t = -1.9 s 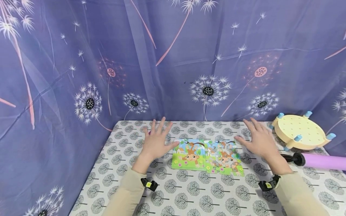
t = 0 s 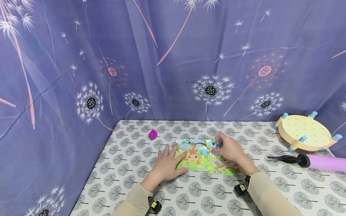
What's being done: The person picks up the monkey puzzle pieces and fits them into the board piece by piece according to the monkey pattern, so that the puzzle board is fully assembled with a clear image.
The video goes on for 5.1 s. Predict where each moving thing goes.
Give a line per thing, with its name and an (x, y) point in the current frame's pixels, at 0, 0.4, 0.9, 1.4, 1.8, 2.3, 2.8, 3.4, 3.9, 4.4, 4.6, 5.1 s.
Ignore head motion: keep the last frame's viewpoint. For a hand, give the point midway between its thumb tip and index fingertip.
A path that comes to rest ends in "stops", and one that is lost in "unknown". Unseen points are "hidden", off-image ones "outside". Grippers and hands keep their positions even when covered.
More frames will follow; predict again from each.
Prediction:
sky-and-leaves corner puzzle piece: (212, 145) (212, 144) (209, 142) (196, 144) (185, 144) (182, 143) stops
right hand: (214, 146) (214, 144) (213, 141) (201, 142) (190, 143) (186, 144) (190, 143) (220, 142) (224, 146) (224, 147) (224, 146) (225, 143)

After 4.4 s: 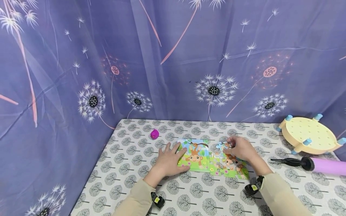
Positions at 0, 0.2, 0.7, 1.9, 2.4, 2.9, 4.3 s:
monkey-tail-and-branch puzzle piece: (224, 146) (224, 146) (225, 146) (198, 145) (193, 144) stops
right hand: (227, 148) (226, 147) (228, 144) (204, 143) (197, 143) (199, 143) (239, 147)

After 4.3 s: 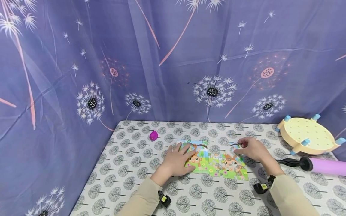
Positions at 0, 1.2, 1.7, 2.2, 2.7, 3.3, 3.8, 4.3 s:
curved-branch corner puzzle piece: (236, 148) (233, 145) (215, 146) (202, 146) stops
right hand: (238, 148) (237, 141) (220, 142) (207, 144) (205, 144) (211, 145) (219, 155) (217, 159)

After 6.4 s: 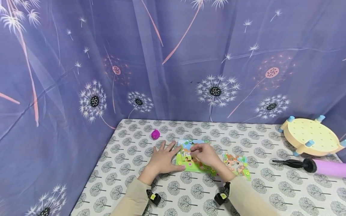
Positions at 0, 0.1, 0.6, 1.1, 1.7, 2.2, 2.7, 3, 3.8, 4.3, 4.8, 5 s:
right hand: (193, 153) (191, 153) (190, 152) (196, 150) (228, 150) (234, 161) (233, 162) (233, 161) (229, 161) stops

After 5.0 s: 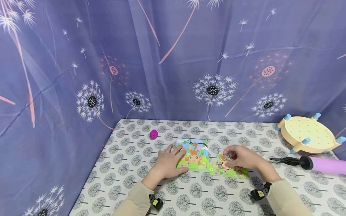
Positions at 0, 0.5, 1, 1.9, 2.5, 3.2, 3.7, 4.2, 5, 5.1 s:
monkey-face puzzle piece: (223, 159) (223, 160) (221, 161) (207, 156) (193, 154) stops
right hand: (226, 161) (228, 162) (225, 161) (211, 150) (197, 151) (195, 150) (199, 149) (224, 148) (242, 161) (242, 161)

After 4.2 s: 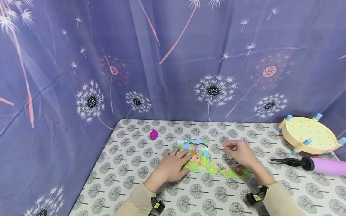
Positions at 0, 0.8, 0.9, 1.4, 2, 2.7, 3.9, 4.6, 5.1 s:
monkey-ear-and-tree puzzle piece: (240, 159) (240, 160) (240, 160) (240, 160) (240, 158) (224, 152) (203, 154) stops
right hand: (225, 149) (242, 161) (243, 162) (244, 162) (246, 158) (229, 152) (205, 152) (210, 155) (217, 171)

